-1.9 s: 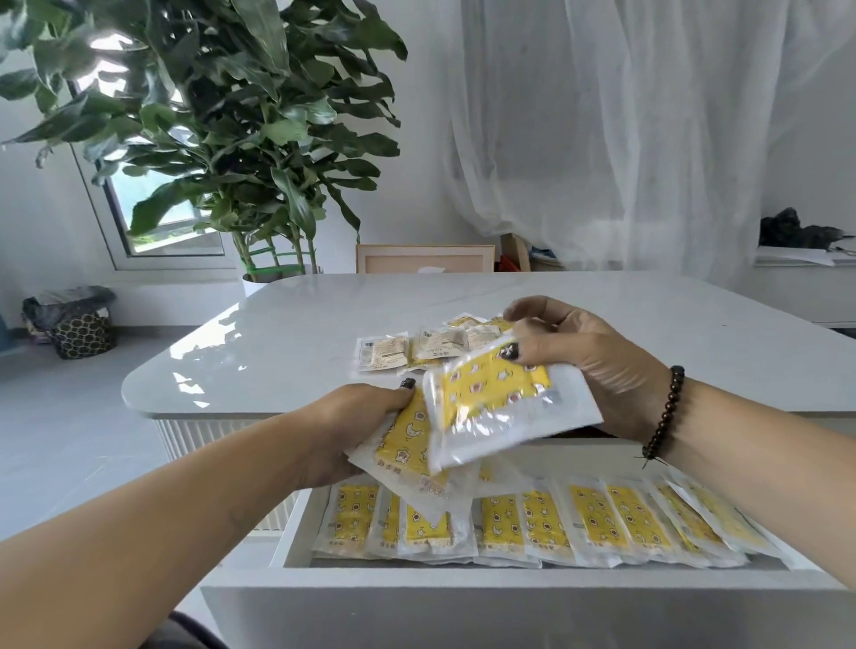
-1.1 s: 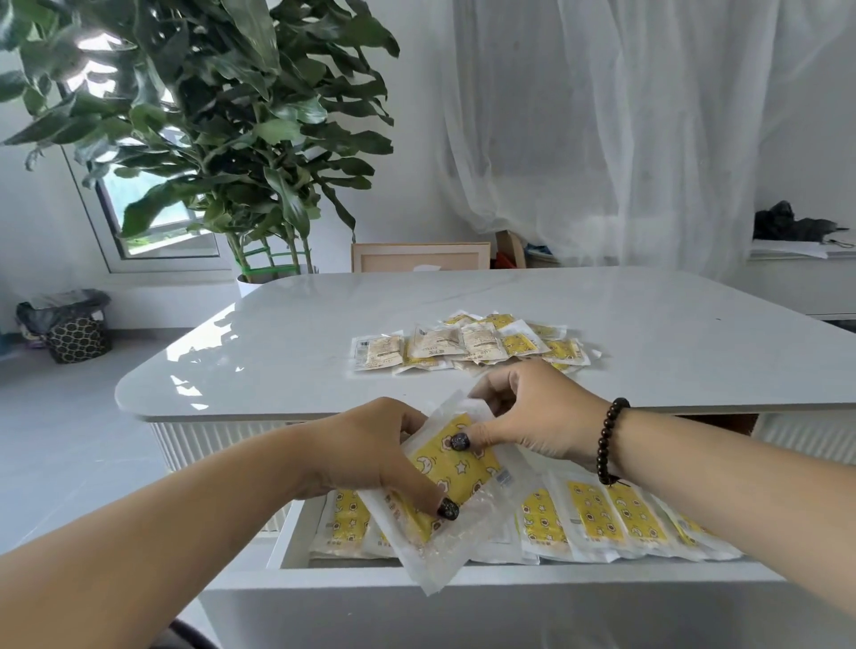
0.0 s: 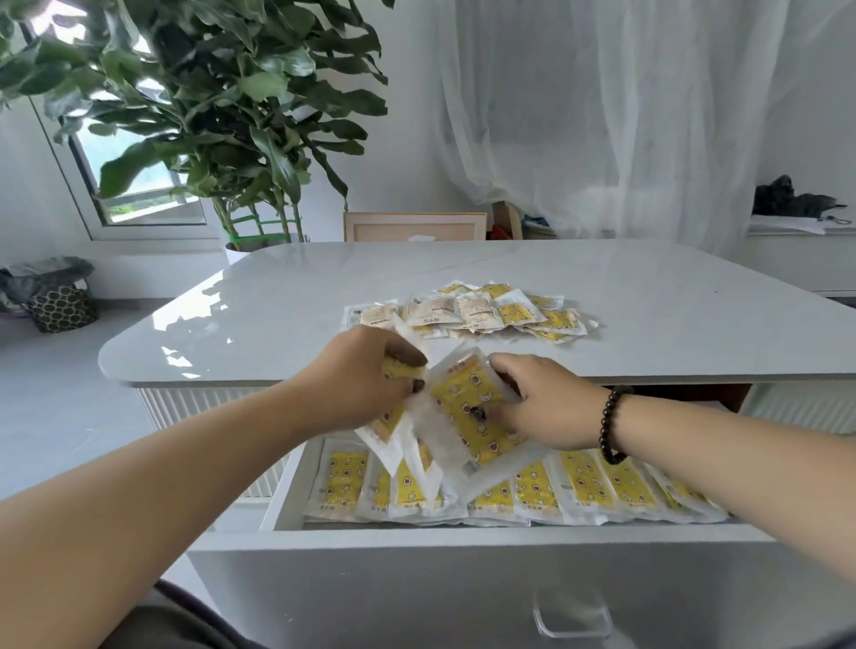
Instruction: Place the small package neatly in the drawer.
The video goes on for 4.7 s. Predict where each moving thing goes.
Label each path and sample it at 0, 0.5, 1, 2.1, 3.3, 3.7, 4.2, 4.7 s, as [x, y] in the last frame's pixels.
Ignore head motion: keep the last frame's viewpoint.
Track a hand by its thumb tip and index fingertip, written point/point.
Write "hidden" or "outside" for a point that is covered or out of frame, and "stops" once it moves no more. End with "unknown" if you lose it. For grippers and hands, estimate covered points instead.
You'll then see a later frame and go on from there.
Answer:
small stack of yellow patterned packets: [475, 415] [522, 445] [543, 461] [551, 478] [548, 467] [550, 465] [493, 456] [518, 462]
small stack of yellow patterned packets: [393, 408] [382, 437] [447, 497] [452, 532] [418, 511] [418, 491] [333, 416] [350, 427]
left hand: [421, 374]/[430, 357] [393, 419]/[428, 375] [456, 505]/[468, 461] [463, 552]/[450, 529] [429, 535]/[450, 470] [451, 499]/[442, 472] [359, 427]/[351, 401] [384, 417]/[371, 393]
right hand: [474, 403]/[496, 400] [516, 440]/[529, 433] [534, 451]/[563, 435] [545, 467]/[567, 464] [540, 456]/[566, 458] [545, 456]/[562, 460] [491, 453]/[494, 451] [519, 464]/[524, 457]

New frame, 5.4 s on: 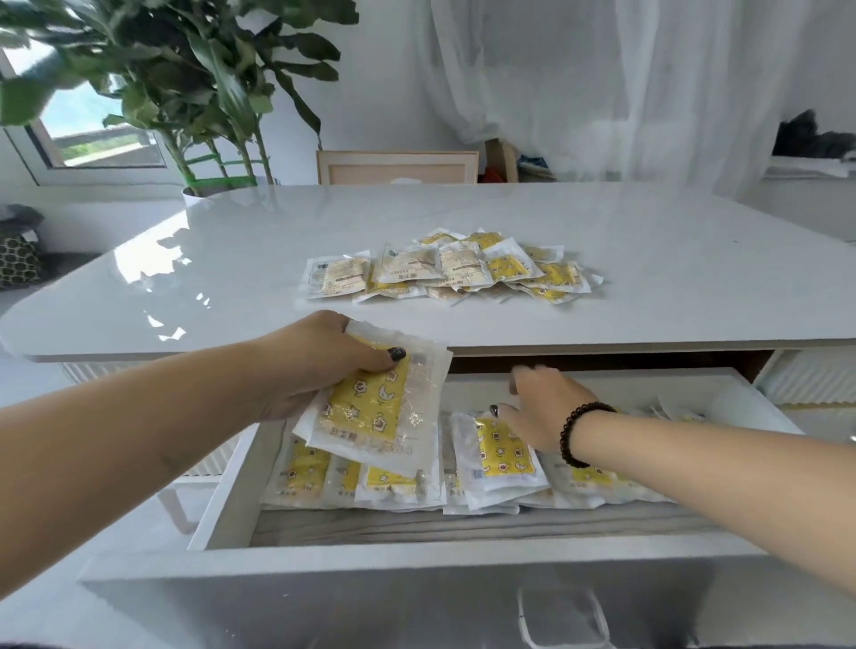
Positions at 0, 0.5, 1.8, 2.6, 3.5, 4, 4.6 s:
small stack of yellow patterned packets: [374, 396] [389, 385] [299, 450] [307, 454] stops
bunch of yellow packets in clear wrappers: [340, 276] [340, 276] [340, 276] [340, 276] [363, 254] [340, 236] [329, 247]
left hand: [402, 364]/[388, 360] [383, 316]/[370, 333] [251, 408]/[264, 403] [296, 373]/[323, 373] [352, 266]/[354, 250] [323, 245]/[328, 242] [312, 249]/[298, 206]
right hand: [497, 400]/[518, 396] [389, 364]/[417, 372] [308, 401]/[333, 405] [366, 437]/[385, 438] [410, 280]/[413, 234] [436, 243]/[428, 246] [405, 275]/[407, 262]

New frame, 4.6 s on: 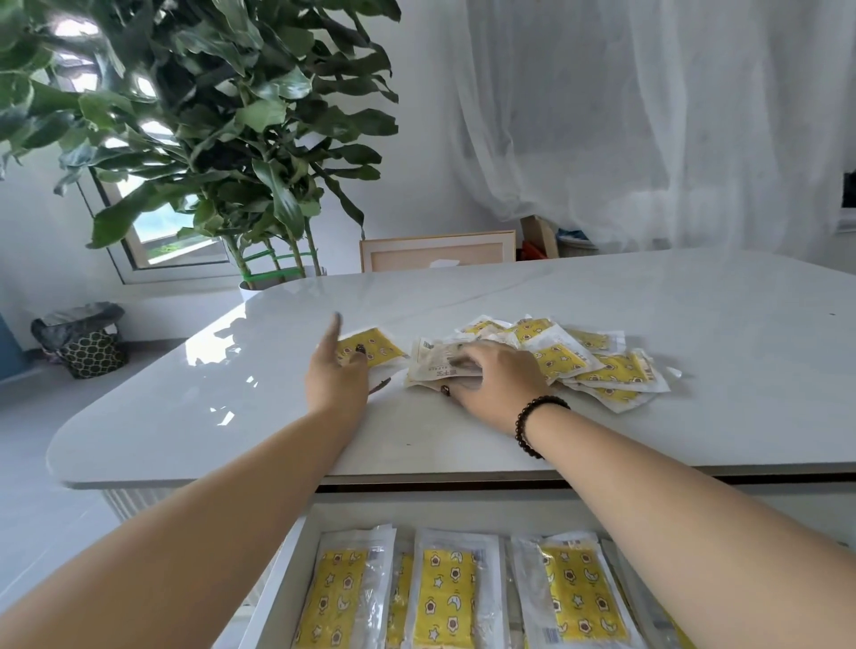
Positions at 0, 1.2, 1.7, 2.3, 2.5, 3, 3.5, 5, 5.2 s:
bunch of yellow packets in clear wrappers: [369, 349] [385, 332] [382, 322] [425, 368] [418, 368] [397, 355] [404, 360] [444, 513] [397, 498]
bunch of yellow packets with beige backs: [514, 361] [514, 361] [514, 361] [502, 355] [499, 353] [489, 347] [511, 352] [497, 500] outside
left hand: [352, 354]/[338, 310] [403, 339]/[397, 330] [414, 359]/[391, 321] [423, 360]/[414, 366] [416, 368]/[400, 335] [387, 345]/[349, 324] [397, 354]/[351, 327] [412, 403]/[482, 451] [400, 420]/[478, 511]
right hand: [450, 378]/[451, 362] [480, 325]/[482, 310] [468, 380]/[418, 327] [450, 355]/[460, 328] [457, 357]/[456, 333] [474, 362]/[521, 351] [501, 379]/[533, 341] [531, 512]/[520, 468] [460, 638]/[433, 602]

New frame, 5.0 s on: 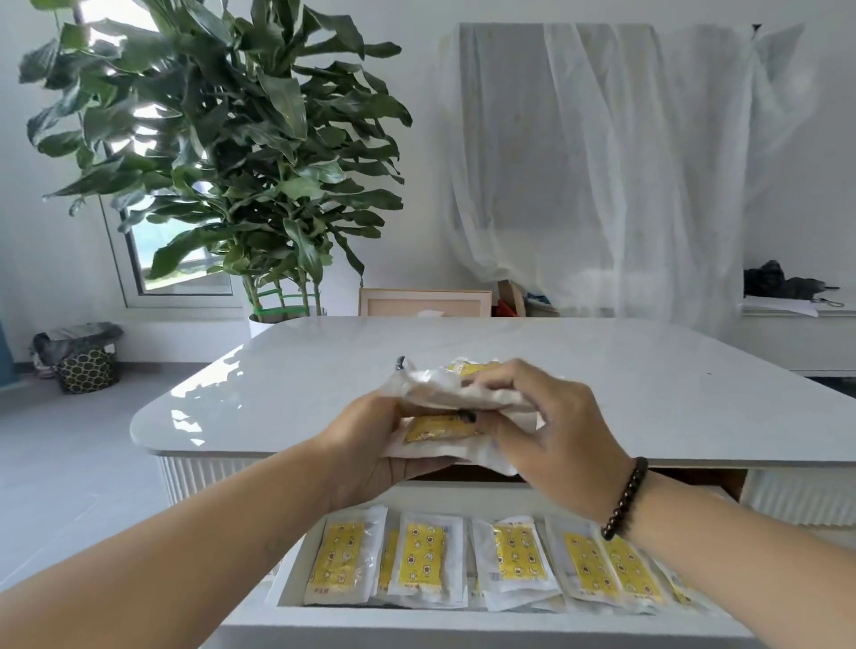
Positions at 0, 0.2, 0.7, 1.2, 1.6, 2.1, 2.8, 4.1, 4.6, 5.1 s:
bunch of yellow packets in clear wrappers: [439, 426] [414, 428] [398, 421] [428, 424] [439, 442] [437, 423] [407, 438] [463, 490] [439, 404] [448, 361]
bunch of yellow packets with beige backs: [461, 396] [420, 483] [506, 383] [513, 368] [485, 370] [485, 342] [509, 355] [469, 475] [445, 408] [488, 393]
left hand: [423, 386]/[456, 409] [419, 390]/[452, 436] [382, 405]/[393, 410] [422, 407]/[440, 403] [456, 418]/[464, 430] [416, 417]/[438, 395] [386, 409]/[402, 417] [461, 463]/[460, 448] [436, 383]/[438, 387] [471, 390]/[462, 365]
right hand: [473, 408]/[469, 387] [444, 465]/[433, 455] [508, 399]/[514, 373] [530, 379]/[505, 359] [488, 409]/[498, 401] [522, 367]/[536, 379] [529, 381]/[536, 330] [505, 429]/[475, 439] [477, 408]/[462, 401] [503, 387]/[470, 368]

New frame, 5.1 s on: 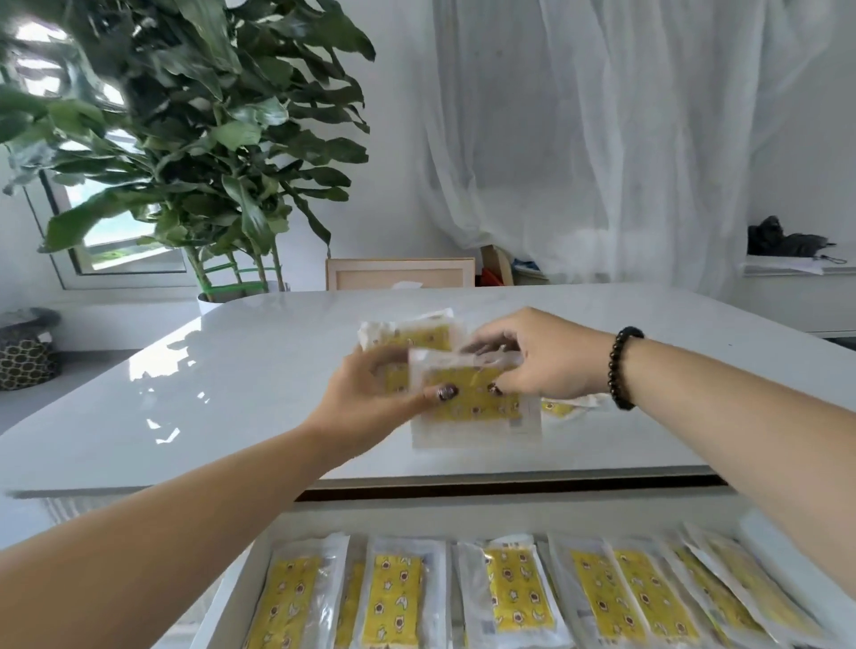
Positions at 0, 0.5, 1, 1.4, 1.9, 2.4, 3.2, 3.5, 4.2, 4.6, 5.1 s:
bunch of yellow packets in clear wrappers: [417, 351] [459, 369] [469, 360] [464, 376] [482, 380] [518, 553] [454, 537] [467, 537] [499, 522] [523, 587] [557, 531]
bunch of yellow packets with beige backs: [475, 395] [457, 406] [474, 387] [471, 412] [492, 389] [524, 519] [645, 557] [630, 573] [621, 579] stops
left hand: [451, 390]/[437, 356] [462, 424]/[459, 387] [461, 397]/[471, 381] [462, 430]/[469, 407] [466, 393]/[475, 393] [513, 528]/[501, 555] [458, 580]/[476, 541] [458, 575]/[484, 551] [458, 526]/[509, 533] [451, 552]/[514, 581] [462, 537]/[440, 518]
right hand: [494, 383]/[448, 358] [472, 424]/[474, 394] [476, 402]/[478, 372] [477, 429]/[476, 404] [500, 416]/[482, 393] [547, 599]/[518, 544] [677, 614]/[676, 597] [648, 611]/[666, 605] [626, 598]/[633, 549] [537, 447]/[534, 510] [553, 513]/[570, 511]

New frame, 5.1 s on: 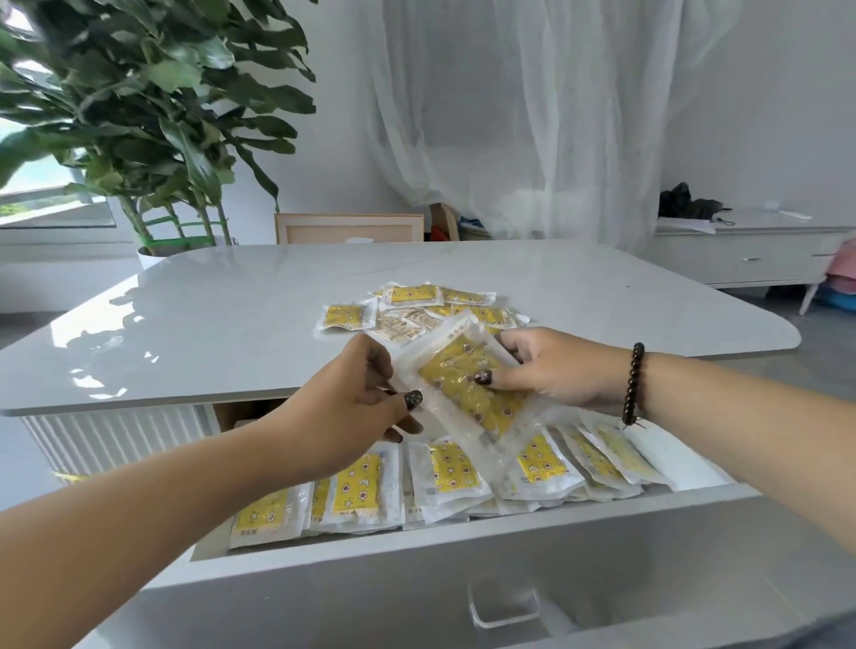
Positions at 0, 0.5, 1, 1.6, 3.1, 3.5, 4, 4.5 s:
bunch of yellow packets in clear wrappers: [471, 385] [577, 427] [573, 443] [577, 445] hidden hidden hidden hidden
yellow patterned packet: [345, 316] [345, 316] [345, 316] [345, 316] [350, 283] [347, 294] [361, 298] [354, 295]
left hand: [407, 394]/[392, 381] [437, 448]/[426, 430] [427, 428]/[423, 419] [412, 397]/[412, 377] [342, 299]/[338, 289] [341, 295]/[306, 268] [348, 305]/[356, 294] [340, 303]/[339, 289]
right hand: [471, 381]/[484, 382] [578, 418]/[589, 419] [580, 436]/[593, 433] [524, 394]/[549, 411] [416, 293]/[434, 305] [409, 303]/[422, 292] [405, 304]/[432, 308] [432, 279]/[441, 251]

